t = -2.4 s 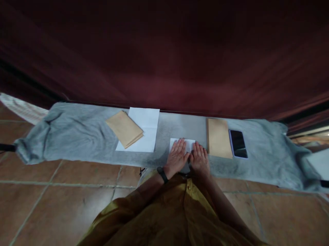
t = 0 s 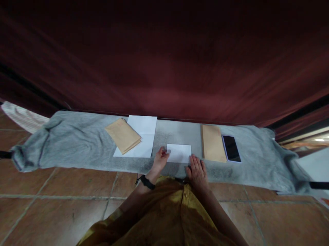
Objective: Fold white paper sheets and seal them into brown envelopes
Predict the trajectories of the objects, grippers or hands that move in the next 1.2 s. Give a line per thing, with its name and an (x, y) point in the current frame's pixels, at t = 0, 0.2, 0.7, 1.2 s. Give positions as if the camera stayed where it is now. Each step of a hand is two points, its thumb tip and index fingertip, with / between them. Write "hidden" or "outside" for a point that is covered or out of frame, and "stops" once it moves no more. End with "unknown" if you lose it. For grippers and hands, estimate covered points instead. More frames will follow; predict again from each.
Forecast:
left hand: (169, 154)/(167, 150) (169, 154)/(169, 152) (174, 149)/(175, 150) (170, 155)/(166, 143)
right hand: (189, 169)/(190, 158) (189, 168)/(190, 157) (186, 160)/(183, 152) (190, 156)/(192, 151)

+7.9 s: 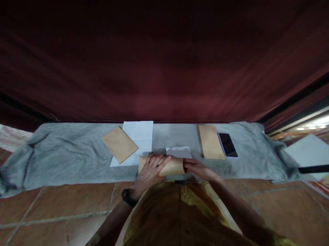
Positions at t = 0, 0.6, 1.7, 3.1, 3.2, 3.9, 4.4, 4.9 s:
brown envelope: (161, 165) (151, 163) (150, 164) (164, 163) (164, 162) (166, 162) (165, 162) (170, 151)
left hand: (164, 174)/(169, 158) (155, 170)/(152, 153) (157, 173)/(152, 153) (169, 173)/(168, 152) (169, 173)/(168, 152) (169, 172)/(170, 152) (169, 173)/(170, 152) (169, 159)/(167, 158)

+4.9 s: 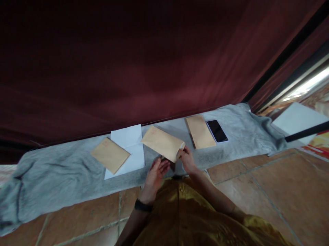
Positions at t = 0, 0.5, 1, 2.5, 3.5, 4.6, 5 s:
brown envelope: (160, 151) (163, 139) (162, 144) stops
left hand: (160, 159)/(159, 158) (167, 155)/(164, 152) (159, 157)/(157, 151) (173, 158)/(173, 147) (164, 160)/(169, 156) (176, 147)/(173, 139) (170, 140)/(169, 133)

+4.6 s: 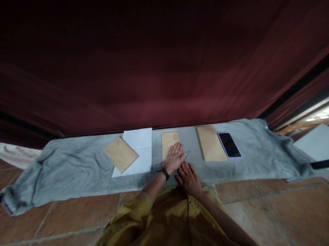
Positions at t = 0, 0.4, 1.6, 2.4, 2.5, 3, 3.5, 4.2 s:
left hand: (185, 155)/(182, 146) (179, 147)/(179, 140) (169, 161)/(166, 151) (170, 167)/(171, 158) (170, 166)/(172, 158) (185, 148)/(183, 140) (186, 151)/(186, 142) (186, 186)/(186, 169)
right hand: (177, 177)/(178, 166) (178, 176)/(177, 164) (178, 171)/(179, 160) (184, 167)/(180, 168) (185, 170)/(181, 164) (183, 173)/(181, 162) (183, 173)/(181, 162) (183, 162)/(179, 156)

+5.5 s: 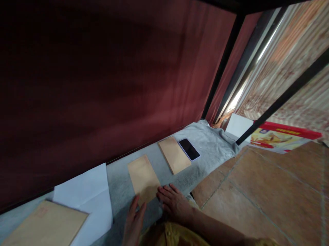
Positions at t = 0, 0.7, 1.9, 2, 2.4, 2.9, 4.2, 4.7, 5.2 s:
brown envelope: (144, 180) (145, 181) (154, 176) (154, 176) (153, 178) (150, 182) hidden (172, 159) (173, 160)
white paper sheet: (85, 204) (85, 204) (85, 204) (85, 204) (85, 204) (85, 204) (85, 204) (82, 212) (109, 205)
right hand: (162, 209)/(156, 196) (184, 173)/(180, 174) (169, 186)/(165, 188) unknown

